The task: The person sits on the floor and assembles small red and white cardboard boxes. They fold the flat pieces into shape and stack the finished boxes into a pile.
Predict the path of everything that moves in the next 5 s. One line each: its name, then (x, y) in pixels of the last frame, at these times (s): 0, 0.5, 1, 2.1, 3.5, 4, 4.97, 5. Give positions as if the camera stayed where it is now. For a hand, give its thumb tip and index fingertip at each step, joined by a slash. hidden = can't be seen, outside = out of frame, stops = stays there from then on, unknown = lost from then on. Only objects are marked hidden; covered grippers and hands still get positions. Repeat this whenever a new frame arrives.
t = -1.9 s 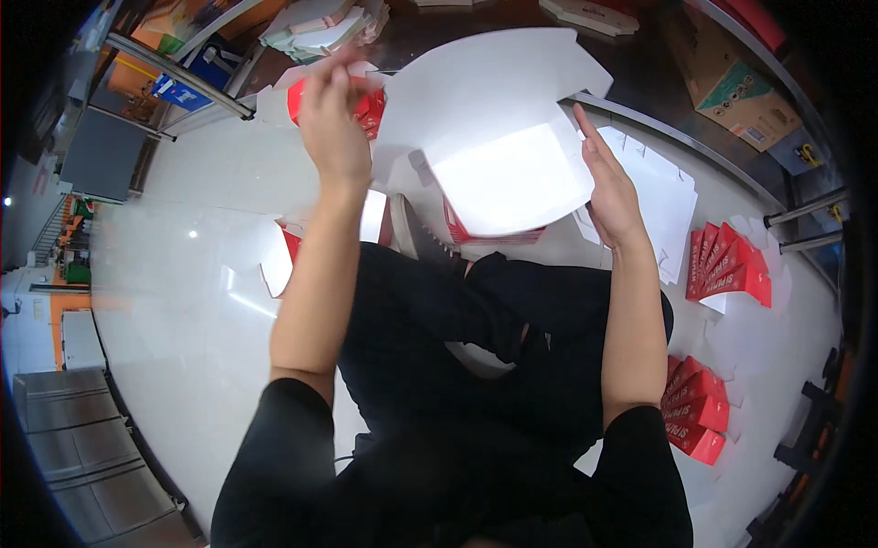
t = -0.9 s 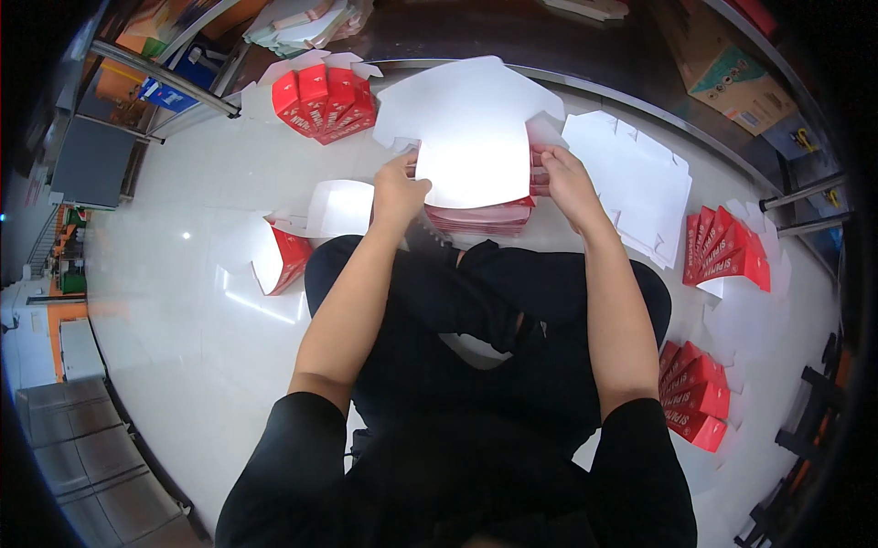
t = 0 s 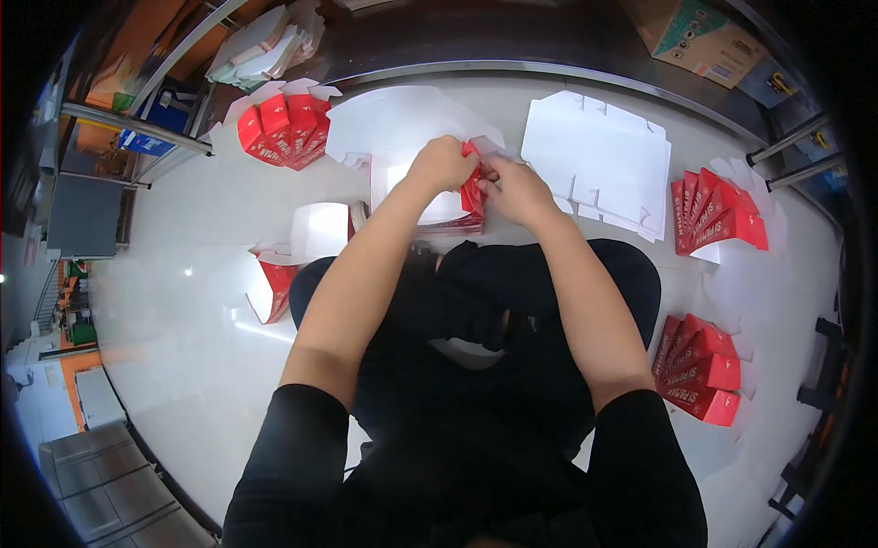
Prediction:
red and white cardboard box: (324, 230) (324, 230) (324, 230) (324, 230) (319, 234) (153, 137) (429, 171) (429, 166)
left hand: (480, 158)/(463, 169) (472, 158)/(466, 166) (479, 164)/(466, 163) (380, 181)/(373, 188) (338, 246)/(335, 238) (167, 196)/(156, 177) (380, 185)/(376, 178) (379, 181)/(375, 176)
right hand: (487, 184)/(489, 171) (487, 184)/(493, 165) (491, 200)/(496, 204) (487, 175)/(500, 182) (489, 154)/(499, 141) (508, 133)/(511, 130) (479, 132)/(491, 128) (482, 128)/(492, 126)

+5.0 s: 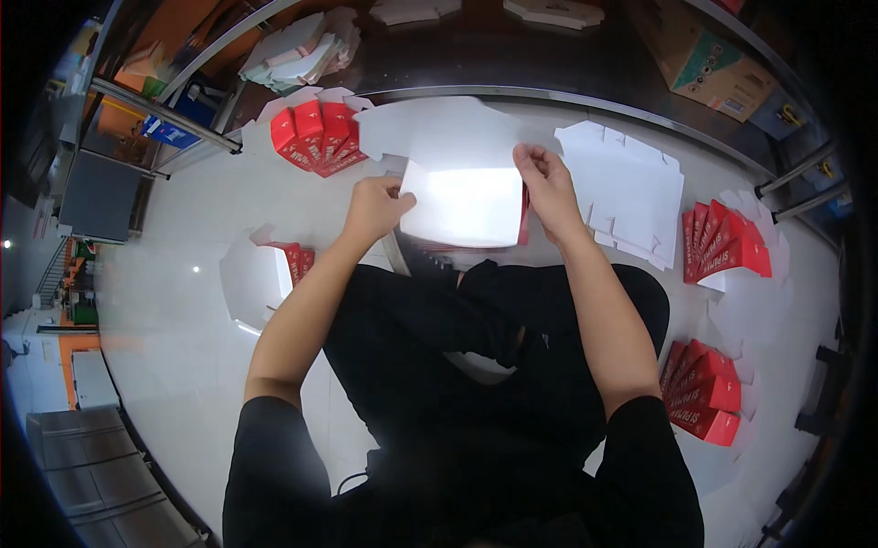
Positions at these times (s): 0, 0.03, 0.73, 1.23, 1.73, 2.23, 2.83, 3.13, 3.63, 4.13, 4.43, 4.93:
red and white cardboard box: (461, 189) (461, 184) (433, 168) (427, 164) (432, 162) (429, 165) (443, 167) (442, 165) (442, 165) hidden hidden hidden
red and white cardboard box: (274, 278) (274, 278) (274, 278) (274, 278) (274, 278) (274, 278) (274, 278) (272, 274) (248, 229) (443, 164) (446, 146) (430, 156)
left hand: (410, 199)/(405, 192) (409, 195)/(404, 190) (390, 188)/(385, 189) (490, 163)/(469, 178) (478, 163)/(472, 172) (481, 164)/(477, 160) (297, 197)/(288, 204) (316, 283)/(286, 271) (259, 251)/(256, 244) (435, 226)/(458, 212) (436, 214)/(457, 201) (441, 175)/(443, 171)
right hand: (509, 155)/(518, 152) (512, 152)/(519, 150) (494, 188)/(492, 175) (496, 199)/(496, 188) (500, 208)/(498, 199) (501, 217)/(500, 213) (504, 221)/(494, 202) (493, 214)/(494, 172) (501, 186)/(504, 154) (530, 159)/(531, 119) (520, 150)/(519, 147) (491, 195)/(492, 184)

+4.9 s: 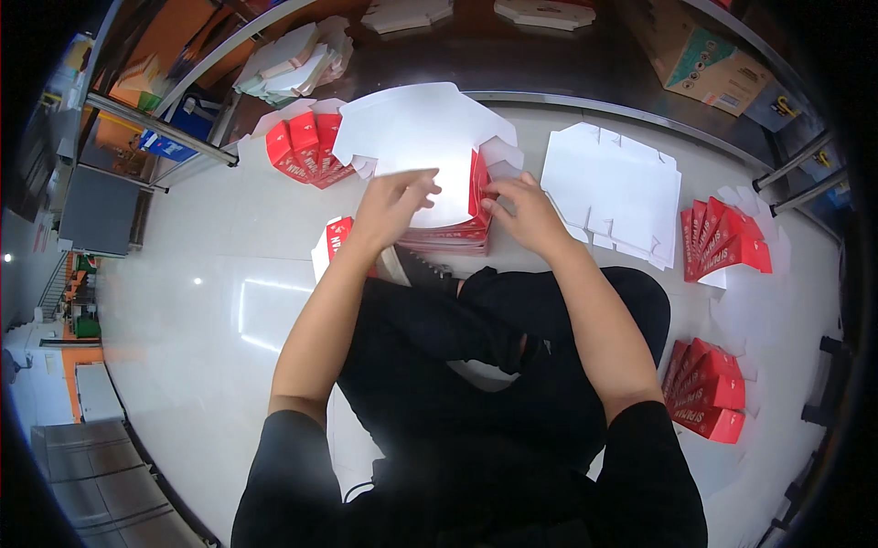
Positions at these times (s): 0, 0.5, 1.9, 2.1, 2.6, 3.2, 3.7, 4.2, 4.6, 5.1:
red and white cardboard box: (333, 240) (333, 240) (333, 240) (333, 240) (333, 240) (388, 160) (432, 166) (421, 169) stops
left hand: (439, 185)/(441, 181) (471, 166)/(459, 174) (389, 187)/(379, 195) (396, 190)/(386, 196) (333, 230)/(312, 243) (364, 241)/(371, 227) (409, 228)/(423, 218) (433, 185)/(430, 187) (474, 171)/(462, 175) (472, 168)/(464, 163)
right hand: (490, 203)/(491, 191) (492, 209)/(495, 198) (485, 207)/(487, 182) (483, 212)/(485, 186) (481, 213)/(489, 182) (508, 190)/(507, 144) (501, 172)/(504, 151) (482, 188)/(488, 176) (488, 200)/(492, 185) (490, 218)/(492, 210)

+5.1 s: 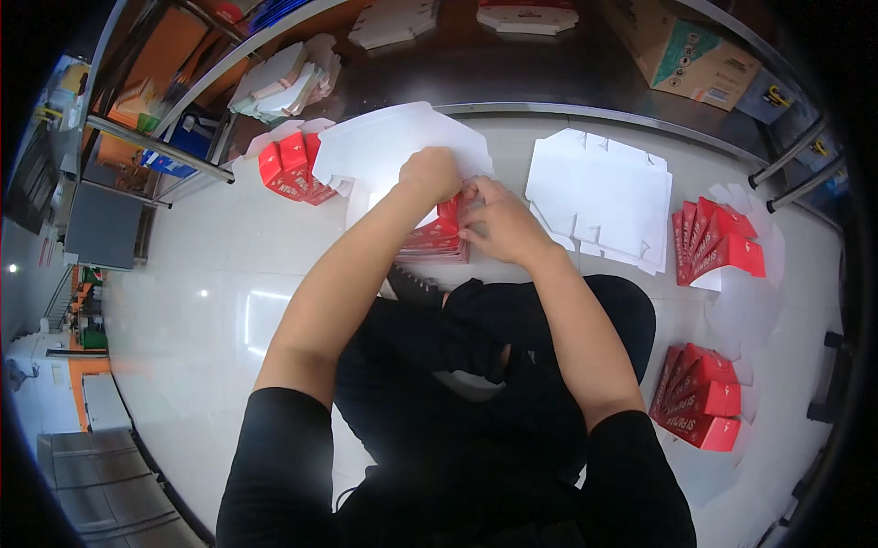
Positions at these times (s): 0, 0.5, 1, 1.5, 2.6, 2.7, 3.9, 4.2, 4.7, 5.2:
red and white cardboard box: (401, 181) (407, 176) (404, 182) (409, 172) (416, 178) (402, 184) (287, 225) stops
red and white cardboard box: (270, 163) (270, 163) (270, 163) (270, 163) (270, 163) (270, 163) (274, 163) (229, 140) (617, 197) (509, 163)
left hand: (450, 182)/(443, 178) (445, 171)/(423, 191) (431, 211)/(415, 215) (453, 175)/(434, 196) (423, 158)/(406, 173) (361, 172)/(346, 184) (281, 174)/(279, 173) (246, 164)/(243, 145) (427, 211)/(405, 184) (387, 165)/(389, 157)
right hand: (467, 232)/(469, 224) (469, 214)/(468, 197) (462, 195)/(465, 196) (462, 197)/(465, 203) (459, 178)/(472, 183) (451, 187)/(468, 181) (581, 183)/(577, 193) (575, 179)/(579, 171) (653, 237)/(649, 202) (551, 144)/(552, 148)

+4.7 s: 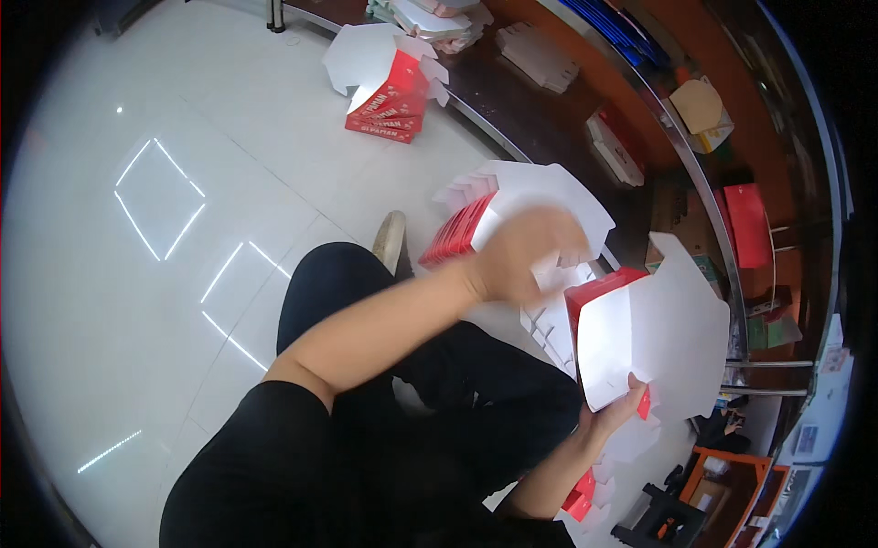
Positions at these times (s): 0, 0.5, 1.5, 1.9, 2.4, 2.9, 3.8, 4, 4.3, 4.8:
red and white cardboard box: (624, 336) (565, 256) (539, 238) (535, 233) (505, 226) (532, 228) (524, 230) (496, 229) (543, 243) (516, 239)
left hand: (557, 272)/(573, 249) (498, 180)/(497, 172) (438, 139)/(425, 135) (514, 173)/(487, 185) (549, 253)/(522, 250) (531, 241)/(514, 243) (517, 242)/(512, 238) (519, 243)/(509, 240) (518, 215)/(488, 207) (460, 202)/(446, 204)
right hand: (632, 371)/(634, 349) (610, 275)/(599, 272) (587, 249)/(576, 249) (580, 250)/(564, 249) (533, 266)/(529, 264) (523, 294)/(536, 282) (531, 296)/(542, 289) (557, 289)/(565, 284) (538, 277)/(541, 272) (527, 283)/(529, 277)

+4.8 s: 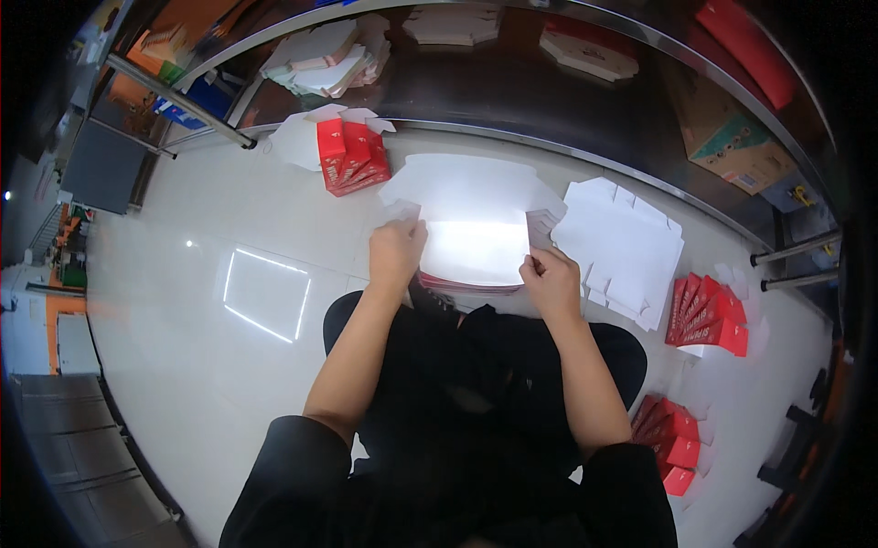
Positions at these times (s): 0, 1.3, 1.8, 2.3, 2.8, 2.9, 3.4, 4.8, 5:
red and white cardboard box: (473, 236) (423, 243) (423, 243) hidden hidden hidden hidden hidden hidden
red and white cardboard box: (327, 141) (267, 131) (510, 232) (495, 215) (481, 221) (464, 229) (456, 220) (465, 231) (465, 234)
left hand: (421, 224)/(415, 230) (295, 158)/(289, 150) (530, 328)/(544, 316) (531, 300)/(539, 286) (545, 251)/(523, 252) (535, 229)/(516, 232) (506, 228)/(502, 240) (419, 214)/(408, 214) (415, 216)/(407, 216)
right hand: (528, 262)/(530, 254) (561, 283)/(572, 261) (578, 260)/(591, 234) (572, 226)/(557, 233) (552, 247)/(547, 238) (535, 252)/(534, 238) (523, 279)/(525, 270) (523, 245)/(532, 222) (527, 250)/(526, 224)

